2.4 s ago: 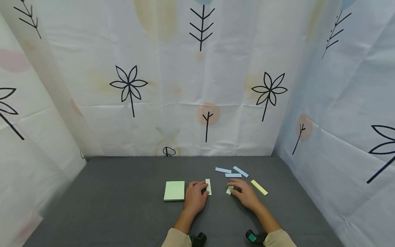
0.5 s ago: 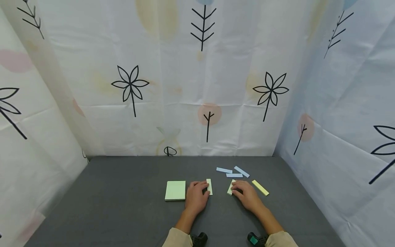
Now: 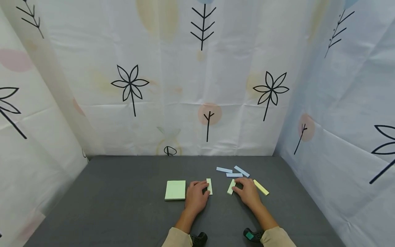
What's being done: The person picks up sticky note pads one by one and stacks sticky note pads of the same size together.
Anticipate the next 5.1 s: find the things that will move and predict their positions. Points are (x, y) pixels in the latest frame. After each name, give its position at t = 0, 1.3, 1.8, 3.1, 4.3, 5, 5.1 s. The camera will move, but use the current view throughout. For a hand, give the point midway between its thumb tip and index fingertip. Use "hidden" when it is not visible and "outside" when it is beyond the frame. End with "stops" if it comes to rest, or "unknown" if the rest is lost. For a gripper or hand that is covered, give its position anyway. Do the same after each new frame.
narrow light green sticky note pad: (231, 187) (231, 188) (229, 189) (213, 185) stops
right hand: (234, 186) (233, 186) (233, 186) (213, 178) stops

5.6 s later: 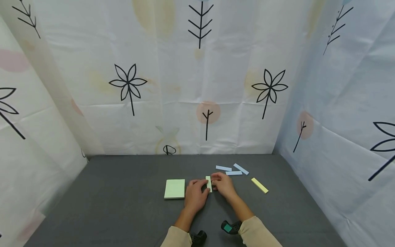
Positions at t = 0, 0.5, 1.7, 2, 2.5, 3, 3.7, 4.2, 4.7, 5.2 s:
narrow blue sticky note pad: (234, 173) (234, 173) (234, 173) (233, 174) (234, 175) (230, 179) (227, 179) stops
right hand: (211, 180) (211, 182) (229, 176) (230, 176) (232, 178) (229, 182) (226, 183) (228, 180) (225, 181) (225, 185)

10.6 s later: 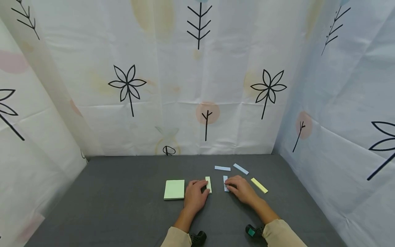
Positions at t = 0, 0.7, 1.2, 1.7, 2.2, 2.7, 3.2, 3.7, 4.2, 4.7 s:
narrow blue sticky note pad: (226, 183) (226, 184) (226, 184) (226, 184) (219, 180) (211, 182) (209, 183) stops
right hand: (225, 186) (225, 179) (226, 180) (226, 179) (218, 174) (210, 176) stops

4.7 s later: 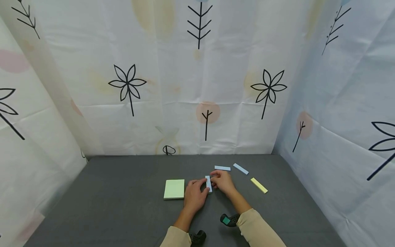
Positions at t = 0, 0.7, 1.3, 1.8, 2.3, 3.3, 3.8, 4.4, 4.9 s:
narrow blue sticky note pad: (222, 167) (222, 167) (222, 169) (223, 174) (223, 179) stops
right hand: (210, 178) (217, 170) (217, 172) (219, 179) (219, 183) (221, 183) stops

